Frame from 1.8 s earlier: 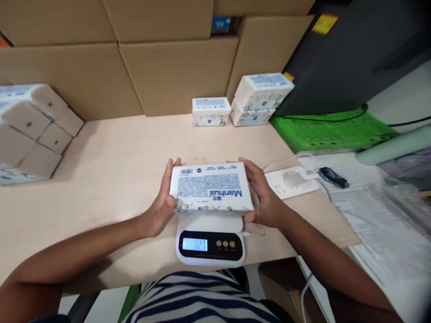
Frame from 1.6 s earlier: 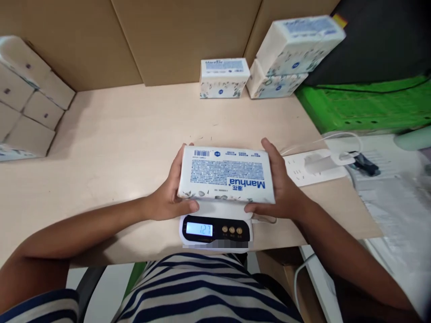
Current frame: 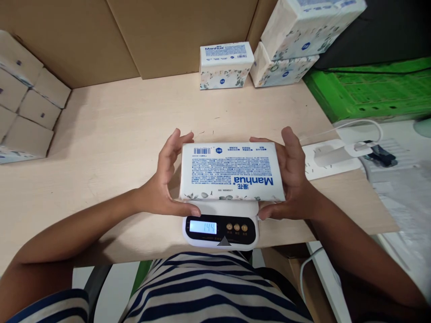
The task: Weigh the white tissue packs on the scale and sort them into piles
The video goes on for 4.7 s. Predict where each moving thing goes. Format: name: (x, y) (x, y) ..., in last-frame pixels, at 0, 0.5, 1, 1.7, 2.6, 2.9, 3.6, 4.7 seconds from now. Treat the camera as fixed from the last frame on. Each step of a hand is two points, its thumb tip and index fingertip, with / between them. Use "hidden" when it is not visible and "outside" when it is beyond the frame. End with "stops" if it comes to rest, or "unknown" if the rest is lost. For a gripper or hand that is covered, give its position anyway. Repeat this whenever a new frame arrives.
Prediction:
white Manhua tissue pack: (231, 172) (231, 173) (231, 173) (227, 170) (43, 204) (51, 191) (82, 109) (86, 106)
left hand: (196, 221)/(178, 124) (194, 221)/(182, 127) (196, 223)/(182, 130) (198, 211)/(180, 130) (4, 238)/outside (4, 230)/(29, 198) (53, 183)/(62, 169) (56, 182)/(68, 171)
right hand: (256, 222)/(278, 121) (254, 223)/(281, 128) (254, 223)/(278, 123) (256, 218)/(274, 125) (76, 217)/(46, 191) (86, 192)/(61, 176) (92, 117)/(87, 105) (95, 115)/(87, 103)

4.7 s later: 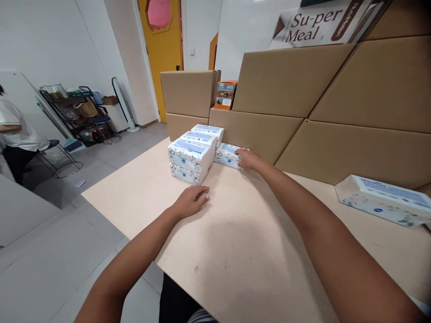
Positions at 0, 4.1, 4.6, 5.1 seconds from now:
white Manhua tissue pack: (231, 156) (237, 145) stops
white Manhua tissue pack: (384, 201) (373, 173) outside outside
right hand: (234, 163)/(232, 154) (407, 167)/(404, 166) unknown

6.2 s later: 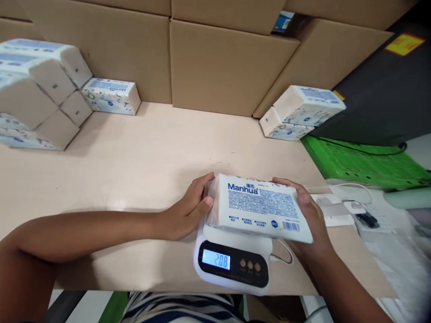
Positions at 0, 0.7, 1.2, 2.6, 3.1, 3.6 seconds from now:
white Manhua tissue pack: (257, 207) (264, 214) (263, 216) (251, 209) (248, 205) (230, 195)
left hand: (212, 200)/(219, 171) (211, 198)/(218, 175) (210, 200)/(218, 174) (191, 178)/(204, 168) unknown
right hand: (298, 189)/(272, 183) (297, 199)/(279, 190) (302, 198)/(276, 190) (327, 190)/(280, 169) outside (290, 233)/(276, 181)

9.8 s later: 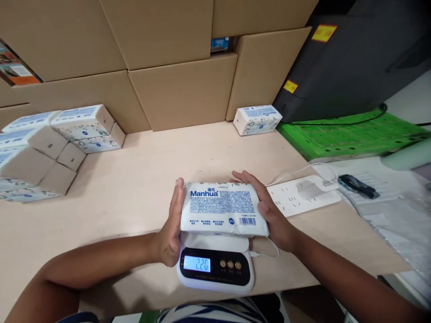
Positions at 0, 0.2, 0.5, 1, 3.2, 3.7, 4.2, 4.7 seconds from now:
white Manhua tissue pack: (224, 209) (224, 209) (225, 209) (224, 211) hidden (21, 183) (81, 171) (98, 167)

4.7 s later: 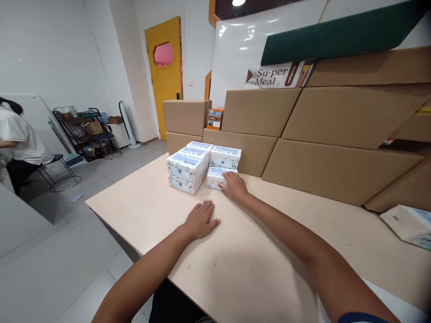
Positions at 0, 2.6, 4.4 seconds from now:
white Manhua tissue pack: (220, 178) hidden (225, 169)
white Manhua tissue pack: (409, 225) (409, 225) (321, 185)
left hand: (219, 220)/(213, 204) (402, 185)/(392, 186) (315, 183)/(334, 181)
right hand: (220, 184)/(220, 177) outside (354, 187)/(352, 171)

